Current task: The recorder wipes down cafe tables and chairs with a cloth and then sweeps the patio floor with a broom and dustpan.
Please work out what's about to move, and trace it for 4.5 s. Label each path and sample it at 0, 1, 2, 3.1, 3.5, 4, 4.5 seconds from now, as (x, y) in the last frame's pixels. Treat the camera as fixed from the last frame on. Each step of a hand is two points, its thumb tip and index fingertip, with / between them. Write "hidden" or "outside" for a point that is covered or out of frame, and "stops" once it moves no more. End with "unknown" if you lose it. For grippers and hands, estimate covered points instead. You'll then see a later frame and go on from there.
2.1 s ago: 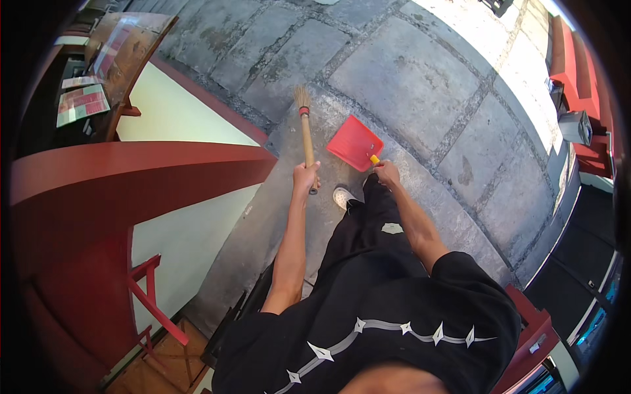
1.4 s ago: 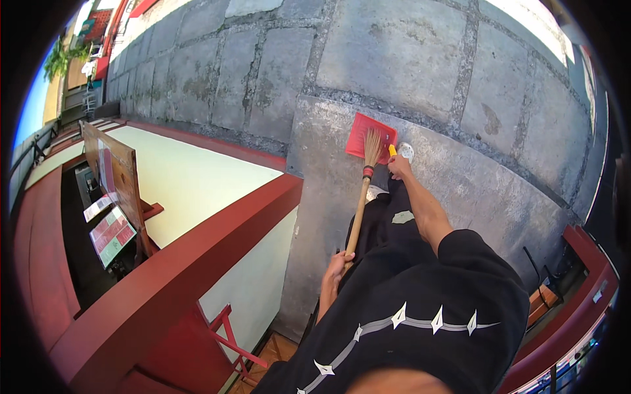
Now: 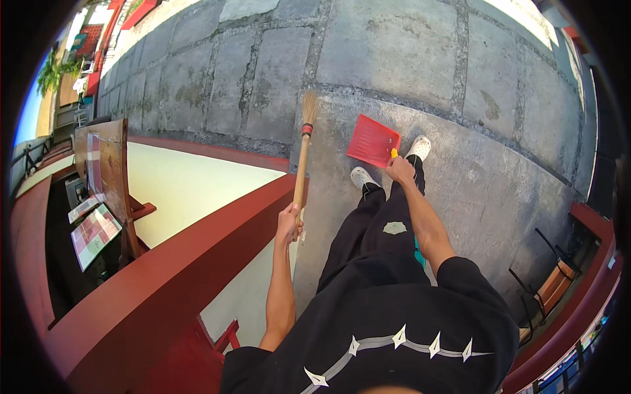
wooden-handled straw broom: (303, 163) (292, 207) (305, 210) (319, 214) (369, 227) (343, 221) (343, 206)
red dustpan with yellow handle: (375, 142) (362, 151) (363, 154) (369, 160) (378, 156) (373, 156) (372, 162)
left hand: (296, 204)/(302, 207) (295, 245)/(300, 242) (305, 250)/(303, 245) (338, 237)/(342, 243) (377, 266)/(375, 269) (351, 270)/(350, 271) (342, 252)/(336, 249)
right hand: (390, 167)/(390, 164) (393, 180)/(393, 178) (395, 177)/(396, 175) (395, 171)/(397, 163) (396, 171)/(403, 163) (398, 177)/(399, 171) (395, 185)/(395, 182)

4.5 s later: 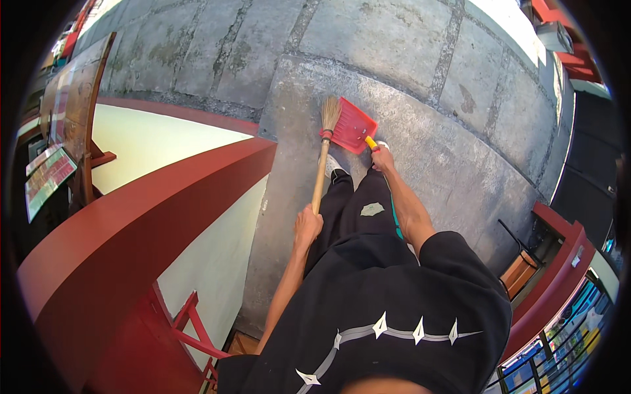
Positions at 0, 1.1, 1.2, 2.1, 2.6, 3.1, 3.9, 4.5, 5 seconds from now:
wooden-handled straw broom: (322, 164) (319, 190) (315, 197) (310, 192) (287, 190) (295, 194) (259, 184) (314, 209) (266, 179)
red dustpan with yellow handle: (353, 127) (347, 128) (344, 126) (338, 136) (336, 138) (340, 138) (333, 138) (336, 138) (332, 141)
left hand: (318, 214)/(311, 211) (302, 226)/(297, 227) (298, 234)/(296, 237) (306, 234)/(299, 232) (283, 231)/(280, 225) (296, 228)/(294, 231) (268, 217)/(262, 210) (308, 242)/(312, 237) (281, 204)/(279, 203)
right hand: (375, 153)/(374, 150) (369, 161)/(367, 156) (370, 161)/(367, 156) (361, 161)/(359, 158) (366, 168)/(363, 162) (365, 164)/(364, 158) (360, 164)/(363, 156) (362, 166)/(364, 156) (362, 169)/(365, 161)

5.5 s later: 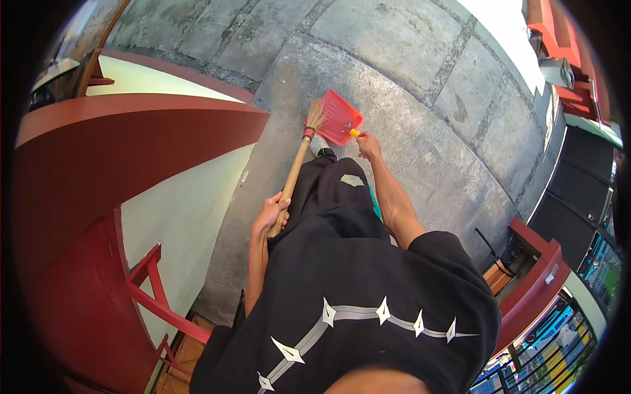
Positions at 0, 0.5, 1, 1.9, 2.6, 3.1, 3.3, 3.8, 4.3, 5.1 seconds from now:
wooden-handled straw broom: (298, 163) (312, 144) (401, 199) (487, 190) (512, 215) (535, 216) (545, 215) (549, 222) (540, 226) (545, 232)
red dustpan with yellow handle: (339, 118) (367, 160) (410, 236) (489, 234) (520, 237) (530, 239) (537, 244) (534, 248) (519, 239) (516, 240)
left hand: (290, 199)/(291, 195) (299, 174)/(294, 173) (385, 202)/(382, 203) (471, 193)/(469, 192) (502, 219)/(501, 218) (529, 218)/(527, 217) (538, 217)/(537, 215) (547, 220)/(547, 218) (539, 222)/(539, 219) (550, 223)/(548, 221)
right hand: (359, 139)/(360, 135) (382, 204)/(381, 198) (388, 267)/(388, 263) (460, 273)/(460, 268) (507, 260)/(505, 258) (518, 267)/(517, 265) (526, 268)/(525, 266) (529, 251)/(528, 250) (522, 232)/(520, 231) (518, 234)/(515, 233)

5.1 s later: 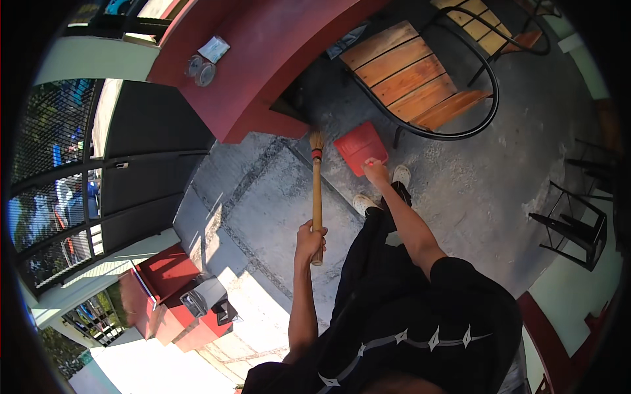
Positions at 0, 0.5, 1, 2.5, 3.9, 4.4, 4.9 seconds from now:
wooden-handled straw broom: (317, 192) (311, 135) (337, 233) (512, 200) (588, 121) (591, 119) (579, 105)
red dustpan with yellow handle: (361, 148) (356, 146) (366, 155) (523, 201) (586, 128) (588, 106) (580, 101)
left hand: (326, 227)/(324, 223) (310, 161)/(306, 162) (327, 275)/(328, 268) (490, 228)/(485, 216) (591, 134)/(589, 138) (595, 134)/(593, 138) (584, 117)/(582, 121)
right hand: (363, 166)/(366, 164) (362, 171)/(368, 168) (375, 182)/(376, 183) (523, 229)/(520, 228) (601, 160)/(599, 159) (600, 127)/(599, 126) (592, 117)/(591, 116)

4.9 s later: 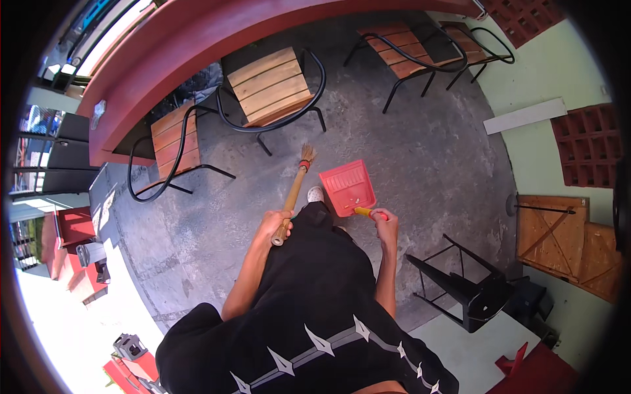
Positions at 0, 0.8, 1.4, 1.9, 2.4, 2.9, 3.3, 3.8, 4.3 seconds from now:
wooden-handled straw broom: (294, 194) (281, 150) (298, 198) (284, 164) (317, 218) (310, 198) (322, 225) (310, 201) (307, 227)
red dustpan with yellow handle: (348, 188) (335, 156) (343, 159) (344, 168) (348, 172) (346, 172) (357, 176) (351, 191) (358, 205)
left hand: (293, 211)/(292, 216) (279, 166)/(273, 160) (288, 244)/(285, 229) (289, 198)/(284, 193) (310, 268)/(304, 255) (308, 242)/(303, 228) (312, 278)/(308, 261) (291, 248)/(293, 233) (268, 264)/(274, 256)
right hand: (375, 213)/(373, 212) (356, 177)/(358, 176) (349, 183)/(350, 181) (349, 199)/(350, 198) (355, 198)/(355, 197) (351, 200)/(351, 198) (357, 204)/(357, 202) (333, 222)/(335, 222) (338, 233)/(339, 233)

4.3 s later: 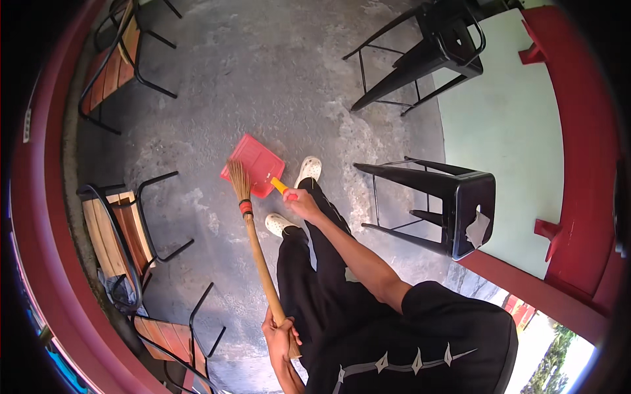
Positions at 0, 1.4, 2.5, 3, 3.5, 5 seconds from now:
wooden-handled straw broom: (258, 254) (179, 170) outside outside outside outside
red dustpan with yellow handle: (256, 165) (273, 71) outside outside outside outside
left hand: (291, 320)/(285, 307) (191, 229)/(197, 209) (185, 7)/(188, 11) outside outside outside
right hand: (287, 202)/(286, 201) (310, 104)/(310, 105) outside outside outside unknown

